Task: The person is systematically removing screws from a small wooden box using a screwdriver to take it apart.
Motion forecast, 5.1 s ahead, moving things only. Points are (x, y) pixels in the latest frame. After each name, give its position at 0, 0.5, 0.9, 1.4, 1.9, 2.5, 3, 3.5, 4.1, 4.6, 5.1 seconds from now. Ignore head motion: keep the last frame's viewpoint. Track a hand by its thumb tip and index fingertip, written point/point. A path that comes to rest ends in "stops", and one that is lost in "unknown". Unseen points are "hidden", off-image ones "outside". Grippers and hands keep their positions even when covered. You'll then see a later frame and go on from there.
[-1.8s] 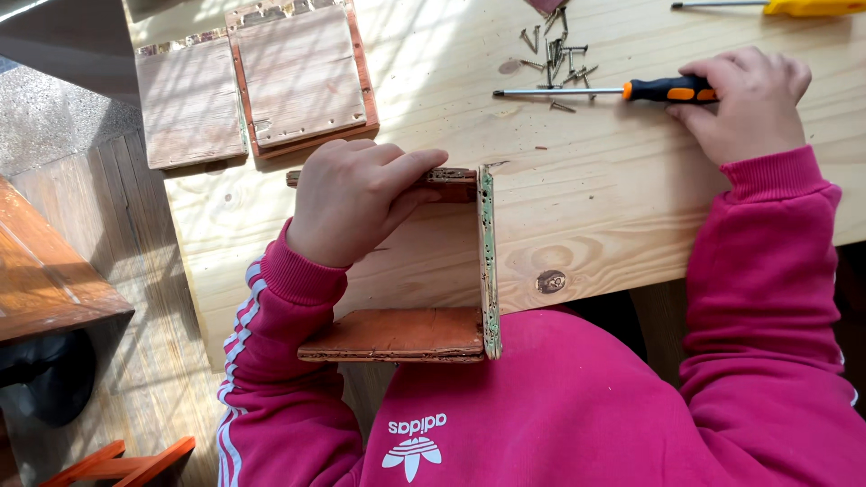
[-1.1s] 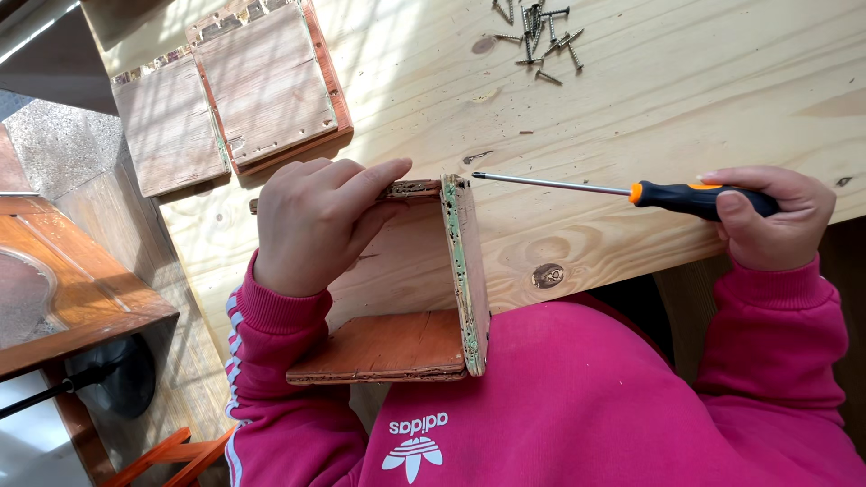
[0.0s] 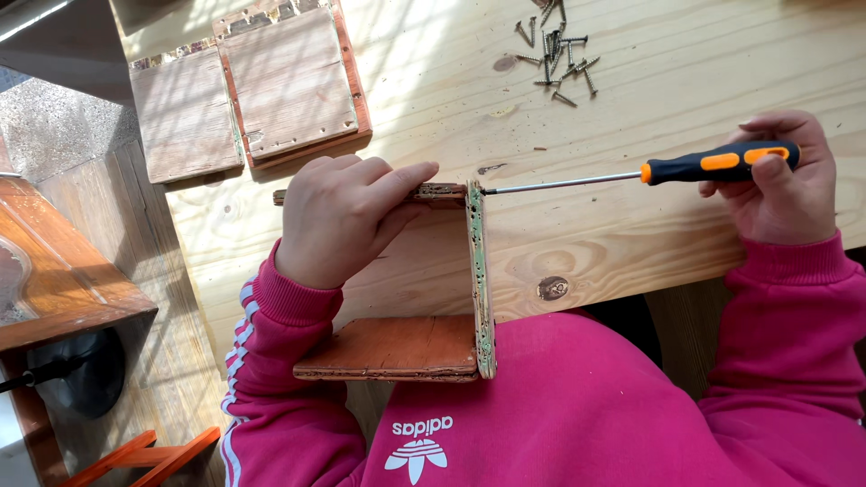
black and orange screwdriver: (644, 173) (644, 186) (648, 178) (650, 186) (649, 181) (653, 185) (654, 177) (654, 179) (656, 180) (672, 206) (655, 197)
right hand: (767, 161)/(755, 128) (773, 169)/(740, 160) (764, 179)/(746, 138) (787, 182)/(765, 140) (795, 153)/(745, 141) (780, 186)/(761, 140) (805, 154)/(767, 125) (781, 158)/(761, 145) (786, 181)/(763, 125) (823, 193)/(769, 194) (739, 197)/(780, 173)

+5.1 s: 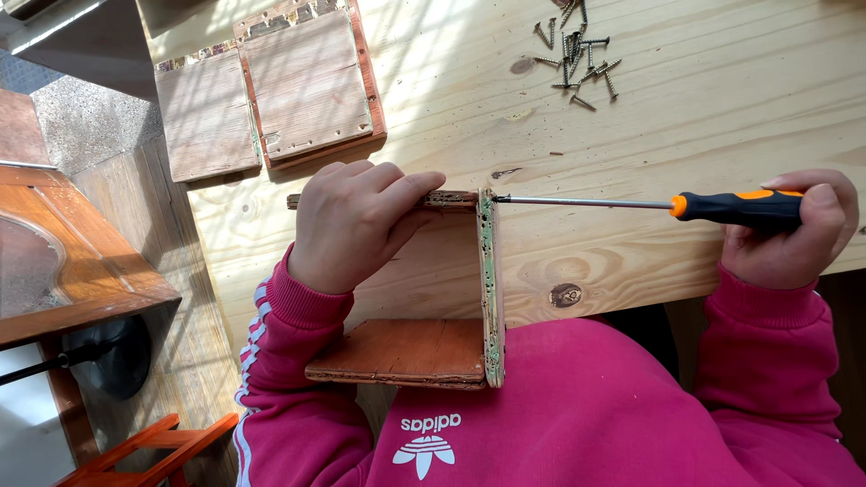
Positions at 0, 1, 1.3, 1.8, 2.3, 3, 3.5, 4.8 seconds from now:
black and orange screwdriver: (674, 206) (678, 213) (686, 167) (675, 177) (697, 167) (692, 168) (700, 181) (696, 153)
dark metal screw: (498, 199) (503, 199) (493, 191) (502, 186) (503, 186) (496, 188) (486, 192) (505, 182)
right hand: (764, 208)/(809, 186) (743, 232)/(704, 207) (753, 124)/(769, 164) (681, 143)/(683, 186) (816, 152)/(771, 106) (768, 177)/(774, 138) (850, 182)/(830, 144) (762, 82)/(761, 109)

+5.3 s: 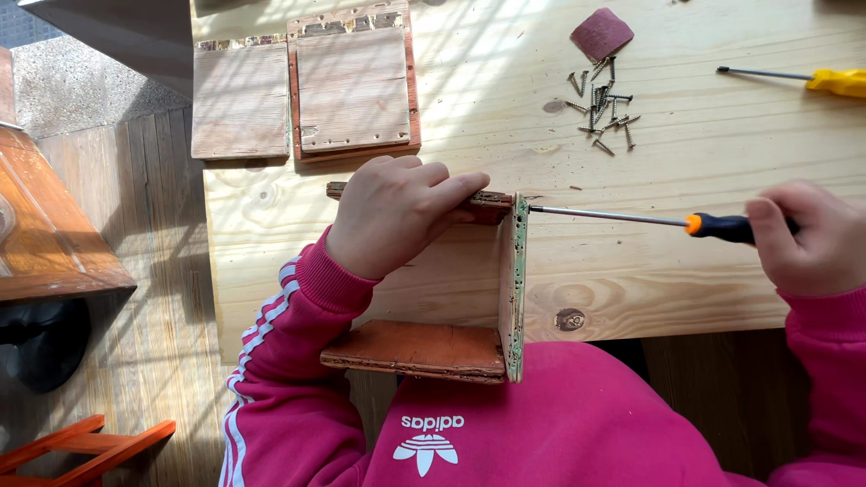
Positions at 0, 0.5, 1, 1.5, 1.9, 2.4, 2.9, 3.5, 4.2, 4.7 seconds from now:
black and orange screwdriver: (690, 225) (691, 221) (698, 226) (688, 219) (694, 225) (688, 229) (690, 226) (688, 219) (674, 215) (661, 228)
right hand: (757, 196)/(756, 216) (768, 190)/(748, 218) (829, 242)/(808, 199) (824, 207)/(781, 206) (820, 245)/(814, 207) (822, 227)/(785, 210) (758, 225)/(815, 228) (801, 227)/(767, 191) (785, 211)/(757, 212) (765, 233)/(742, 222)

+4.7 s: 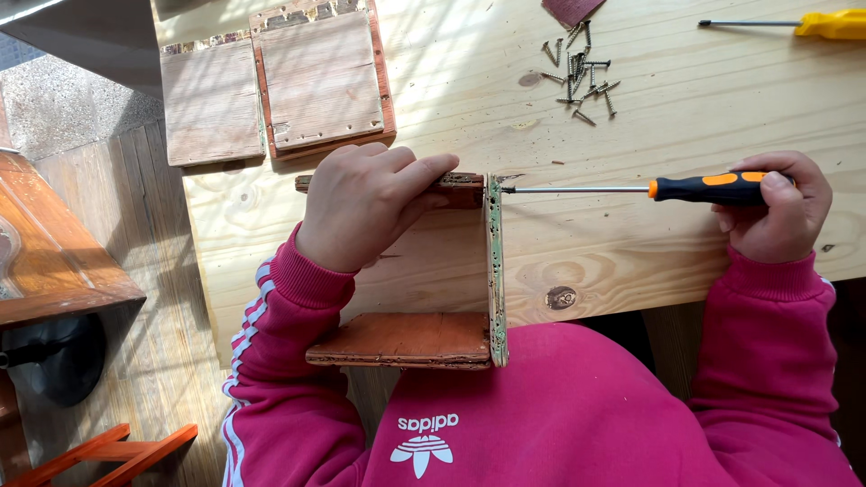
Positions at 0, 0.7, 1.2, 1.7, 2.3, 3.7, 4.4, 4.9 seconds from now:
black and orange screwdriver: (651, 189) (665, 189) (662, 188) (665, 184) (666, 182) (654, 166) stops
left hand: (444, 188)/(448, 163) (448, 192)/(449, 163) (447, 191)/(448, 163) (445, 188)/(448, 164) (447, 188)/(450, 165) (497, 195)/(518, 177) (493, 234)/(522, 177) (493, 232)/(520, 174)
right hand: (764, 186)/(739, 177) (783, 185)/(756, 178) (780, 174)/(750, 170) (775, 180)/(763, 147) (783, 190)/(769, 157) (516, 188)/(516, 186) (518, 183)/(516, 183) (520, 179)/(534, 181)

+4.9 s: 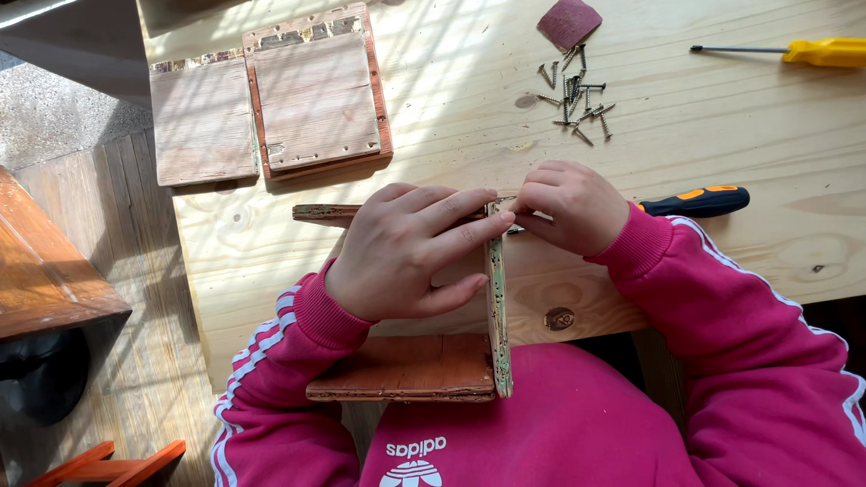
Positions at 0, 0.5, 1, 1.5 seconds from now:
brown plywood panel: (386, 219) (387, 221) (381, 225) (312, 106)
left hand: (485, 272)/(512, 216) (485, 273)/(510, 219) (478, 268)/(502, 221) (279, 137)/(258, 143)
right hand: (512, 209)/(525, 211) (533, 202)/(514, 210) (555, 151)/(560, 123) (547, 173)/(545, 132)

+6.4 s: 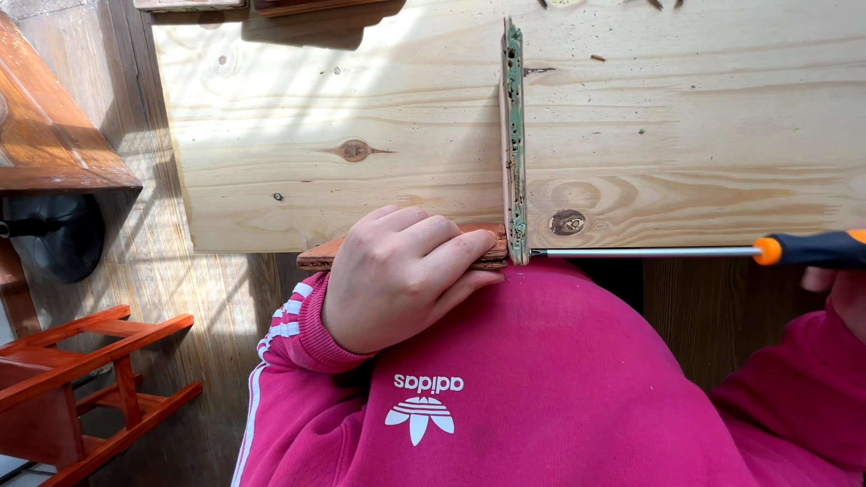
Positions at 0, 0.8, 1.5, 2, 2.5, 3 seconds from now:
black and orange screwdriver: (760, 252) (754, 244) (751, 236) (755, 240) (750, 243) (735, 256)
left hand: (502, 269)/(486, 241) (490, 247)/(524, 229) (496, 264)/(520, 230) (497, 265)/(519, 230) (494, 264)/(515, 229) (493, 260)/(513, 226)
right hand: (790, 280)/(807, 277) outside/(845, 235) (863, 232)/(839, 215) (848, 239)/(823, 236) outside/(833, 232) outside/(833, 240)

